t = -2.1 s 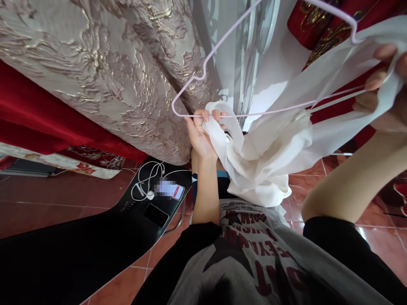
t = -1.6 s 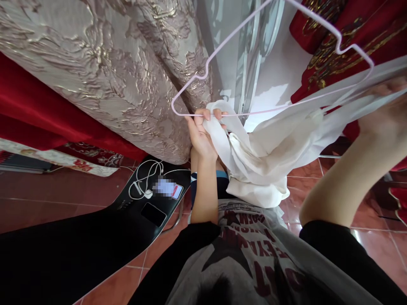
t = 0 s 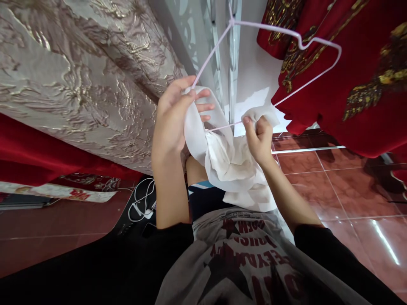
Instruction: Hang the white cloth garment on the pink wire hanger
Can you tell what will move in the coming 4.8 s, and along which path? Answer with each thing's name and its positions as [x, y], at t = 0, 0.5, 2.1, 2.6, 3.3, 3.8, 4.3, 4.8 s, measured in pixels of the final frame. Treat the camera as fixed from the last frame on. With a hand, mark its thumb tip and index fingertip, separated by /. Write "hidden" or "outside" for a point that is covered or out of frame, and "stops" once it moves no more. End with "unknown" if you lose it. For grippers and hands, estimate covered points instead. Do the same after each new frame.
pink wire hanger: [251, 72] [242, 72] [244, 74] [243, 73] [236, 77] [223, 81] stops
white cloth garment: [232, 157] [251, 151] [251, 148] [251, 147] [242, 151] [246, 161] [249, 147] [249, 149]
left hand: [189, 87]/[195, 84] [177, 86]/[181, 85] [191, 87]/[193, 94] [192, 92]/[195, 95] [152, 123]/[138, 116] [194, 123]/[205, 132] [194, 125]/[205, 134] [194, 126]/[206, 134]
right hand: [247, 119]/[255, 134] [335, 79]/[337, 88] unknown

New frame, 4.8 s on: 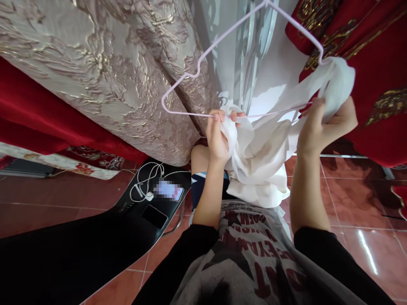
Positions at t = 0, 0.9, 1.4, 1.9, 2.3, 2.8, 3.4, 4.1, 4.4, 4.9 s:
pink wire hanger: [258, 64] [257, 61] [260, 64] [274, 64] [278, 68] [280, 69] [281, 65] [274, 57] [268, 57] [263, 57]
white cloth garment: [267, 142] [271, 147] [251, 160] [242, 152] [236, 152] [245, 150] [244, 152] [263, 146] [266, 145] [260, 141]
left hand: [216, 111]/[224, 122] [216, 110]/[223, 120] [223, 113]/[229, 119] [188, 116]/[182, 100] [175, 99]/[169, 79] [226, 92]/[217, 58] [226, 83]/[212, 88] [217, 54]/[221, 66] [210, 60]/[221, 64] [203, 57]/[216, 61]
right hand: [322, 103]/[316, 115] outside/[403, 58] [252, 112]/[249, 123] [263, 116]/[262, 126] [261, 116]/[258, 124] [264, 118]/[261, 126] [260, 119]/[258, 125] [376, 89]/[376, 86] [368, 59]/[354, 72] [338, 48]/[338, 74]

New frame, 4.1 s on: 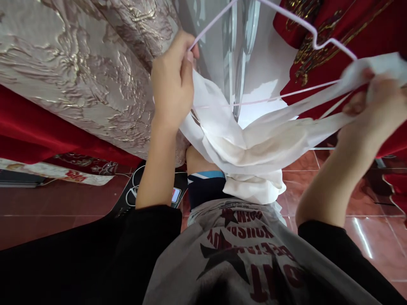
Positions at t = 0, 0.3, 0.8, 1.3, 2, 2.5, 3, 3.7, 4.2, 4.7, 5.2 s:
pink wire hanger: [258, 53] [251, 53] [246, 53] [251, 54] [256, 59] [253, 60] [251, 63] [242, 62] [246, 60] [245, 57] [254, 65]
white cloth garment: [254, 144] [256, 143] [250, 139] [247, 141] [247, 151] [246, 150] [245, 155] [252, 139] [258, 141] [260, 147] [242, 155]
left hand: [199, 52]/[204, 64] [192, 58]/[204, 62] [185, 55]/[199, 59] [192, 64]/[208, 61] [207, 117]/[179, 106] [206, 96]/[209, 102] [177, 119]/[183, 116] [207, 112]/[208, 115] [205, 112]/[205, 115] [209, 112]/[204, 114] [212, 116]/[210, 118]
right hand: [360, 82]/[360, 79] [351, 51]/[339, 65] [319, 41]/[321, 68] [299, 38]/[287, 62] [232, 113]/[229, 114] [232, 115]/[228, 116] [231, 116]/[227, 117] [276, 96]/[298, 74] [305, 69]/[309, 92] [404, 82]/[367, 71] [252, 109]/[250, 120]

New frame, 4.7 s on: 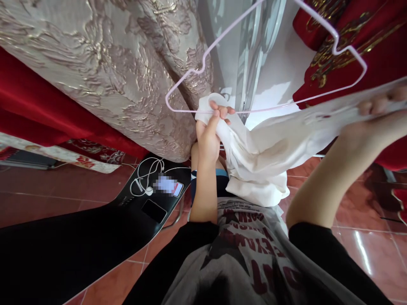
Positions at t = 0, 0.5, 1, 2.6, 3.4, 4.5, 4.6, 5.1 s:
pink wire hanger: [267, 55] [274, 64] [280, 63] [281, 52] [272, 52] [275, 62] stops
white cloth garment: [270, 148] [252, 155] [238, 145] [266, 141] [260, 138] [257, 150] [257, 150] [253, 156]
left hand: [223, 109]/[218, 111] [225, 113]/[223, 115] [179, 73]/[191, 81] [205, 67]/[199, 88] [195, 53]/[182, 86] [229, 103]/[222, 104] [213, 89]/[214, 88] [187, 116]/[188, 108]
right hand: outside/[394, 79] [266, 109]/[262, 121] [270, 111]/[267, 123] [391, 32]/[365, 56] [353, 33]/[337, 38] [248, 117]/[239, 114] stops

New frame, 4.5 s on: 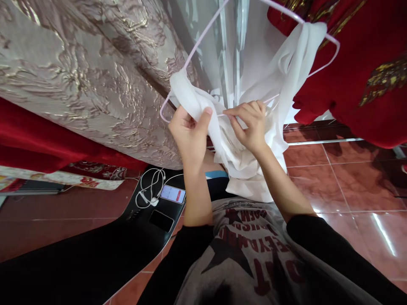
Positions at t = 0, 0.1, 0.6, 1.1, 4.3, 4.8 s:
white cloth garment: [245, 148] [244, 149] [245, 154] [252, 139] [261, 149] [241, 151]
left hand: [208, 106]/[202, 108] [190, 95]/[189, 94] [172, 124]/[173, 116] [192, 119]/[201, 122] [190, 117]/[197, 121] [194, 119]/[201, 121]
right hand: [232, 116]/[224, 114] [233, 116]/[225, 115] [231, 116]/[224, 116] [313, 94]/[346, 64] unknown

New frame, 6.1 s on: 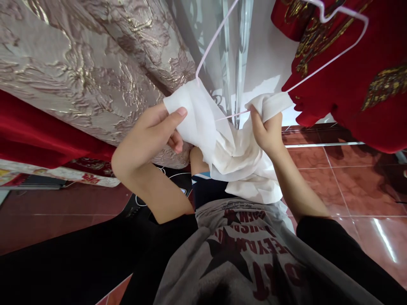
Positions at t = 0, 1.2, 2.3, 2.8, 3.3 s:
pink wire hanger: [267, 53] [236, 53] [239, 51] [239, 50] [246, 62]
white cloth garment: [235, 148] [249, 141] [247, 134] [246, 136] hidden
left hand: [184, 108]/[187, 119] [175, 70]/[181, 84] [182, 67]/[184, 94] [182, 77]/[177, 79] unknown
right hand: [253, 108]/[247, 111] [331, 79]/[332, 85] [265, 108]/[269, 102] [231, 112]/[225, 103] [227, 114]/[233, 117]

